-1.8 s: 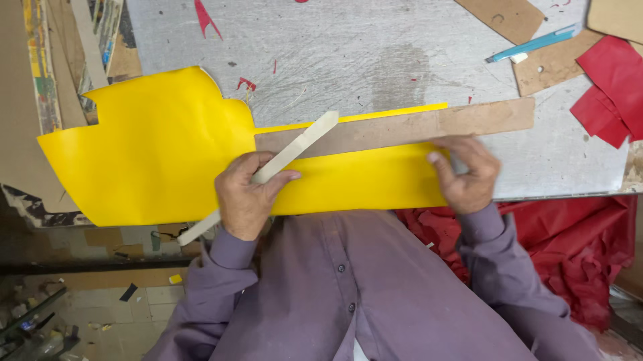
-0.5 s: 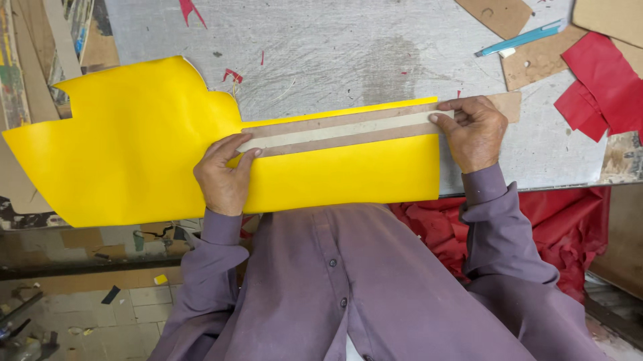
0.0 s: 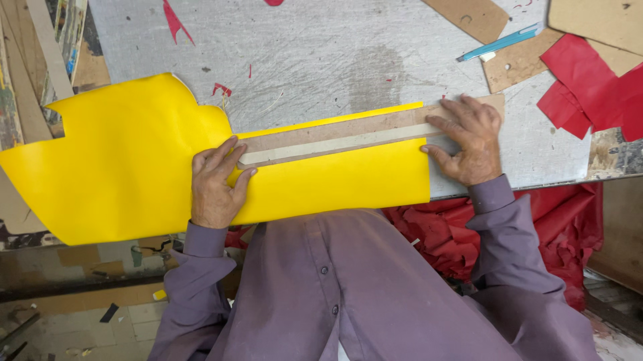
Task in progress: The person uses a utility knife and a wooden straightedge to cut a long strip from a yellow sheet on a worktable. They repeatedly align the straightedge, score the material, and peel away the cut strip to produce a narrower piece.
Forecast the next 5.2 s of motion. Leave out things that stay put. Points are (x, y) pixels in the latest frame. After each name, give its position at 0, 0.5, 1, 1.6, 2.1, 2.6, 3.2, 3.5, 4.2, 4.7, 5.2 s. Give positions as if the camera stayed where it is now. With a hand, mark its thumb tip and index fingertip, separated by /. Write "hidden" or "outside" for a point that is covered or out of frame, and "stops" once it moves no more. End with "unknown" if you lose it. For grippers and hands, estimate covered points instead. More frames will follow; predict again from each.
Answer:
cream pointed template strip: (347, 142) (327, 138) (325, 139) (325, 139) (326, 141) (323, 142) (314, 144) (318, 148) (325, 151) (330, 151) (313, 151)
long brown straightedge: (370, 128) (360, 121) (352, 122) (349, 124) (345, 127) (342, 129) (326, 134) (322, 136) (342, 136) (347, 137) (339, 141)
blue utility knife: (499, 44) (499, 44) (499, 44) (499, 44) (408, 70) (322, 94) (235, 118) (220, 125) (249, 72) (377, 49) (256, 117)
left hand: (251, 173)/(242, 148) (239, 165)/(233, 143) (236, 167)/(229, 147) (302, 186)/(282, 148) (304, 185)/(285, 152) (306, 186)/(286, 153) (312, 190)/(288, 158) (316, 190)/(292, 159) (314, 190)/(295, 161) (312, 191)/(296, 162) (315, 189)/(292, 158)
right hand: (425, 149)/(430, 119) (418, 130)/(414, 116) (412, 130)/(409, 116) (428, 124)/(416, 107) unknown

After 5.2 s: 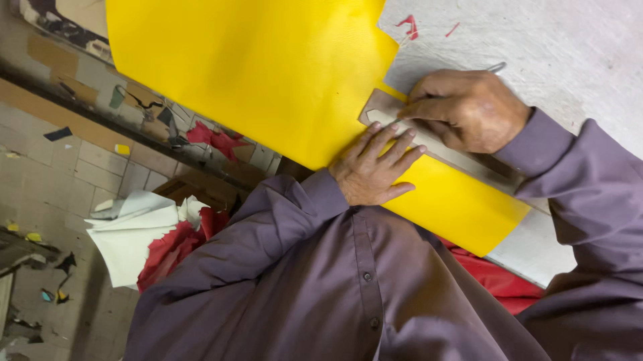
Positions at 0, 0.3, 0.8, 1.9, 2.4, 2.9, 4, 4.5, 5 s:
cream pointed template strip: (447, 155) (460, 162) (455, 160) (471, 170) (477, 173) (469, 172) (468, 171) (465, 165) (461, 163)
long brown straightedge: (487, 168) (478, 155) (478, 155) (503, 168) (508, 171) (510, 173) (509, 176) (517, 175) (512, 174)
blue utility knife: (452, 90) (400, 69) (411, 58) (404, 158) (406, 153) (435, 168) (615, 244) (540, 217) (531, 216)
left hand: (412, 189)/(421, 146) (414, 190)/(422, 148) (413, 192)/(422, 151) (405, 120)/(412, 135) (394, 102)/(417, 136) (395, 105)/(413, 138) (384, 120)/(420, 133) (372, 133)/(394, 87) (366, 127)/(382, 63)
right hand: (424, 123)/(404, 114) (397, 111)/(370, 108) (390, 120)/(368, 112) (395, 164)/(387, 142) (389, 156)/(379, 128) (408, 163)/(404, 143) (572, 232)/(603, 215) (524, 211)/(541, 187) (523, 203)/(536, 188)

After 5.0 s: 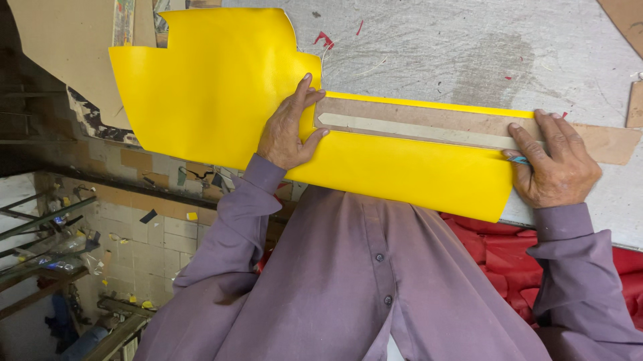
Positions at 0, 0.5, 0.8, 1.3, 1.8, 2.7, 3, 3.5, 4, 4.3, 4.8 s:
cream pointed template strip: (422, 131) (420, 132) (421, 133) (452, 69) (464, 69) stops
long brown straightedge: (467, 124) (467, 125) (467, 125) (504, 67) (498, 72) stops
blue utility knife: (519, 159) (520, 159) (518, 160) (551, 105) (542, 136) (527, 154) (530, 147) (530, 148) (539, 134) (547, 124) (578, 112)
yellow strip with white backing: hidden hidden hidden (423, 122) (421, 119) (441, 122) (434, 112) (438, 102) (435, 102) (436, 110) (402, 110)
left hand: (324, 130)/(306, 75) (324, 130)/(307, 76) (325, 131)/(307, 79) (334, 86)/(320, 33) (328, 103)/(330, 95) (417, 148)/(440, 104) (410, 148)/(428, 105) (381, 86)/(417, 80) (395, 102)/(411, 88) (383, 106)/(378, 89) (347, 109)/(340, 103)
right hand: (512, 150)/(514, 130) (514, 152)/(515, 127) (507, 150)/(514, 129) (560, 107)/(559, 76) (527, 128)/(528, 127) (542, 143)/(528, 127) (546, 144)/(530, 124) (544, 144)/(531, 122) (518, 127)/(532, 124) (518, 132)/(536, 121) (546, 113)/(572, 106)

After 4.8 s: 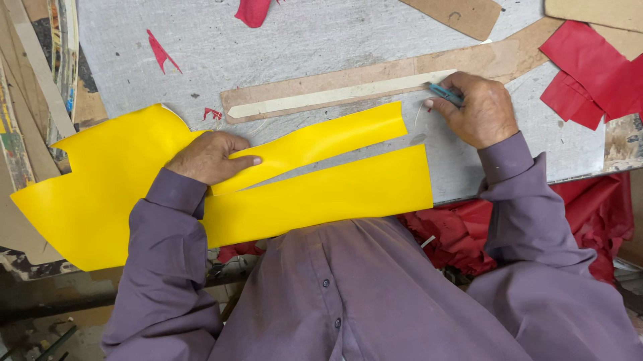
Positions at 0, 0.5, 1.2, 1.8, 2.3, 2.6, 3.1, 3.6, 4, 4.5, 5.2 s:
blue utility knife: (446, 94) (459, 109) stops
yellow strip with white backing: (309, 144) (308, 141) (342, 142) (340, 143) (339, 144) (340, 142) (343, 143) stops
left hand: (260, 162)/(255, 158) (371, 136)/(372, 131) (411, 87)/(385, 139) (407, 88)/(390, 94) (409, 89)/(385, 125) (408, 82)/(381, 136) (407, 84)/(381, 131) (408, 87)/(381, 133) (408, 86)/(379, 139) (403, 88)/(384, 127) (405, 87)/(384, 128)
right hand: (425, 103)/(442, 90) (403, 146)/(402, 137) (408, 150)/(400, 142) (407, 148)/(398, 141) (408, 151)/(398, 142) (407, 151)/(396, 143) (407, 151)/(397, 142) (407, 151)/(396, 142) (408, 150)/(399, 143) stops

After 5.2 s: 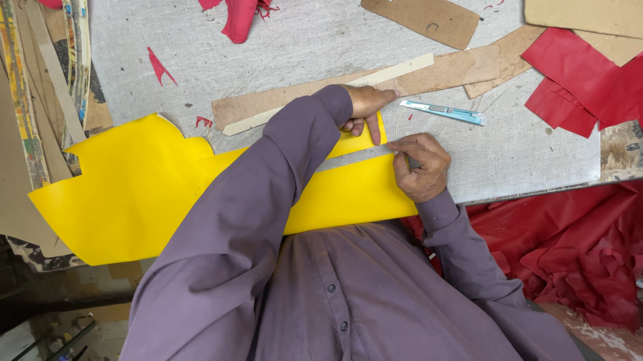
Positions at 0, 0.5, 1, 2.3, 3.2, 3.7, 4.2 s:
left hand: (397, 91)/(379, 132) (398, 91)/(383, 124) (396, 91)/(380, 134) (394, 91)/(371, 143) stops

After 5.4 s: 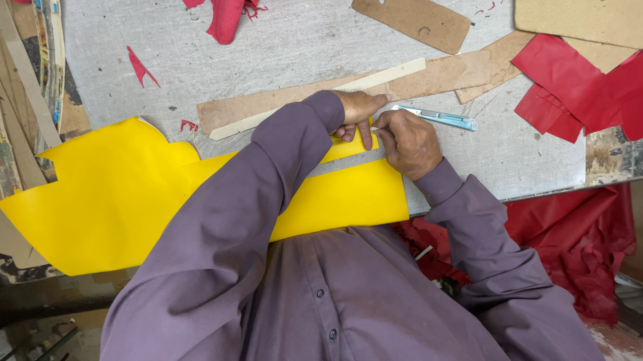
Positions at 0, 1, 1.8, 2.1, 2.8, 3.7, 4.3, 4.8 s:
cream pointed template strip: (337, 89) (337, 89) (322, 96) (319, 93) (284, 113) (288, 143) (291, 145) (296, 138)
yellow strip with white backing: (337, 149) (280, 157) stops
small white scrap: (375, 128) (410, 121) (410, 121) (410, 121) (410, 121) hidden hidden hidden
left hand: (387, 95)/(377, 121) outside (243, 139)/(236, 107) (218, 135)/(221, 115) (190, 152)/(156, 117) (195, 181)/(192, 167) (192, 180)/(193, 169) (187, 178)/(188, 168)
right hand: (380, 128)/(385, 122) (420, 127)/(429, 137) (422, 79)/(416, 52) (419, 72)/(415, 64) (392, 107)/(393, 102) (379, 116)/(386, 112) (384, 118)/(387, 112) (390, 113)/(392, 110)

